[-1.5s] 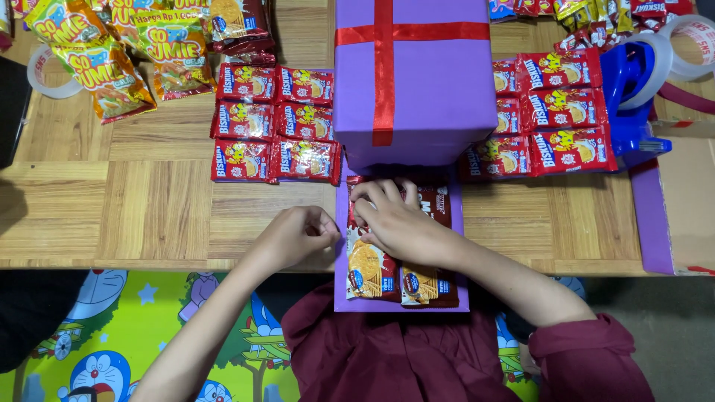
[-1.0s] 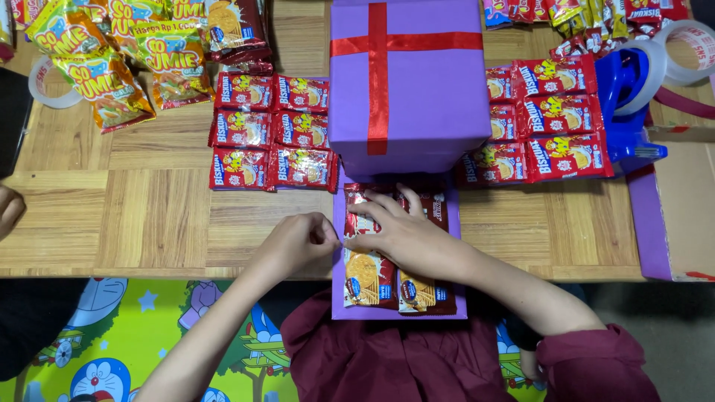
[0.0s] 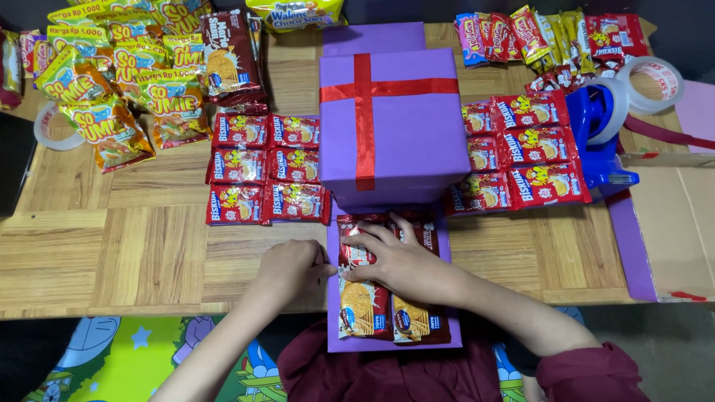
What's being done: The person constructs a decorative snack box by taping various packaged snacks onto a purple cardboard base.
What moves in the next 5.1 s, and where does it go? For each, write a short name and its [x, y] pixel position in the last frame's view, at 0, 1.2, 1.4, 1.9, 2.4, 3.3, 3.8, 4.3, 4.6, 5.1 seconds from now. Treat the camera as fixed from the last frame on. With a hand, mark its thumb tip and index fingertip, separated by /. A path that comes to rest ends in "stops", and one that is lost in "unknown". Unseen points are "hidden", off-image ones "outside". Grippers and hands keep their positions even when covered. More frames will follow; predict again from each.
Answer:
brown Marie Susu biscuit packet: [229, 54] [229, 54] [229, 54] [229, 54] [229, 54] [229, 52] [280, 80] [333, 68] [336, 73] [343, 71]
left hand: [329, 272]/[313, 273] [328, 276]/[315, 276] [327, 273]/[316, 270] [331, 244]/[334, 239] [273, 74]/[279, 78] [260, 88]/[225, 58] [281, 106]/[274, 89] [332, 92]/[327, 80] [314, 122]/[338, 100] [307, 115]/[322, 108]
right hand: [365, 275]/[352, 277] [366, 277]/[351, 279] [367, 275]/[349, 274] [344, 251]/[341, 244] [393, 90]/[382, 82] [401, 64]/[390, 51] [404, 61]/[393, 51] [411, 59]/[400, 49] [417, 53]/[405, 46] [417, 53]/[406, 46]

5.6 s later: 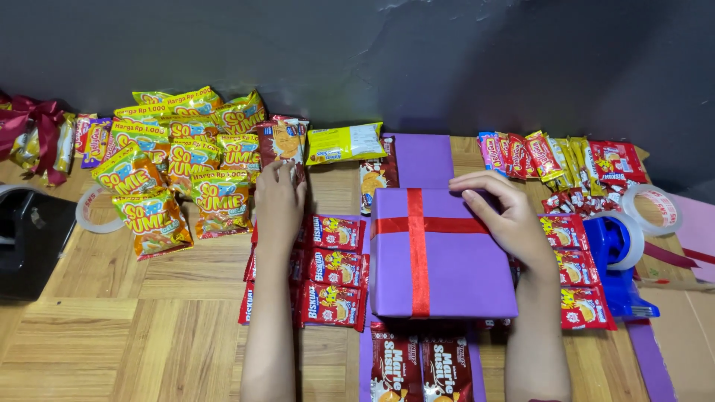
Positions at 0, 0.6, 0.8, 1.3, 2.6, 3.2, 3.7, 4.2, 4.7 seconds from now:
brown Marie Susu biscuit packet: [379, 173] [379, 173] [379, 173] [379, 173] [379, 173] [379, 173] [377, 171] [391, 172] [395, 172]
brown Marie Susu biscuit packet: [284, 151] [283, 153] [285, 153] [356, 152] [430, 166] [428, 164] [419, 167] [434, 170] [434, 173]
yellow Walens Choco Soes bag: [345, 143] [345, 143] [345, 143] [345, 143] [350, 143] [345, 113] [340, 124] stops
left hand: [304, 185]/[292, 165] [307, 195]/[282, 166] [304, 194]/[283, 166] [341, 190]/[338, 165] [347, 152]/[352, 143] [338, 113]/[337, 108] [367, 172]/[368, 163] [386, 189]/[392, 173] [330, 159]/[344, 155]
right hand: [465, 192]/[450, 189] [463, 192]/[451, 188] [466, 192]/[454, 190] [513, 188]/[498, 181] [450, 199]/[437, 184] [451, 206]/[442, 192] [449, 211]/[441, 198] [451, 193]/[449, 188] [516, 190]/[501, 169]

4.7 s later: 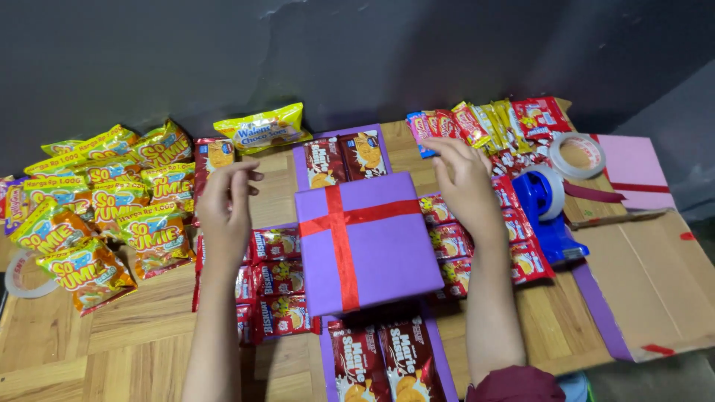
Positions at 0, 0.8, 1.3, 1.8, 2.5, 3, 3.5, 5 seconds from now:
piece of clear tape: hidden hidden hidden [594, 263] [420, 181] [352, 199] [340, 185] [357, 177]
left hand: [241, 168]/[257, 161] [509, 353]/[504, 339] [497, 327]/[503, 319] [498, 334]/[514, 316] [355, 246]/[350, 221] [354, 206]/[348, 180] [338, 197]/[331, 190] [338, 193]/[346, 174]
right hand: [435, 160]/[417, 143] [561, 248]/[564, 251] [575, 266]/[575, 268] [602, 268]/[605, 265] [428, 187]/[418, 181] [369, 208]/[356, 198] [365, 212]/[342, 180] [369, 180]/[370, 177]

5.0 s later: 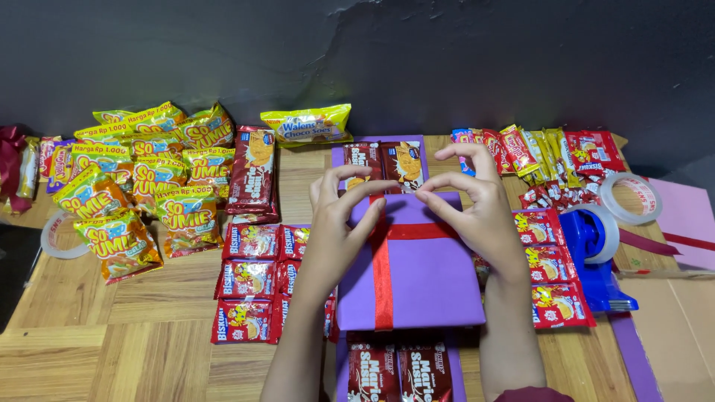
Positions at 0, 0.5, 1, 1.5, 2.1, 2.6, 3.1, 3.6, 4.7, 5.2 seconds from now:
piece of clear tape: [407, 190] [460, 151] [417, 117] [385, 154] [387, 161] [384, 161] [380, 163] hidden hidden hidden
left hand: [384, 203]/[396, 185] [328, 181]/[339, 166] [325, 194]/[336, 182] [336, 198]/[358, 182] stops
right hand: [418, 195]/[420, 191] [467, 163]/[465, 144] [432, 140]/[427, 123] [394, 156]/[393, 154] [396, 159]/[397, 159] [391, 160]/[395, 163] [379, 163]/[392, 165] [390, 159]/[397, 162] [390, 166]/[397, 168] [392, 166]/[399, 164]

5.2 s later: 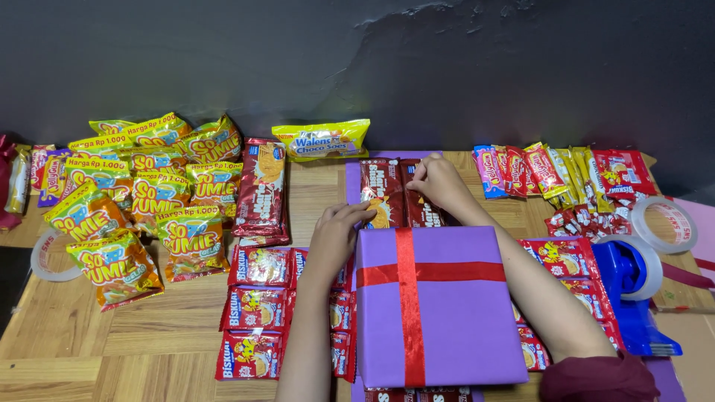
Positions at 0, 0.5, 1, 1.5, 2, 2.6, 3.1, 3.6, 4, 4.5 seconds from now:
piece of clear tape: hidden hidden hidden hidden hidden hidden [693, 372] [561, 248] [486, 195] [446, 198]
left hand: [352, 227]/[375, 213] [353, 227]/[377, 213] [333, 224]/[353, 198] outside outside outside outside [457, 201]/[457, 195] [396, 208]/[420, 199] [402, 208]/[424, 201]
right hand: [411, 188]/[418, 187] [410, 192]/[418, 186] [534, 196]/[537, 181] [661, 330]/[662, 327] [665, 333]/[666, 330] [666, 376]/[663, 369] [704, 383]/[705, 384] [569, 262]/[565, 238] [497, 195]/[490, 196] [456, 191]/[455, 161]

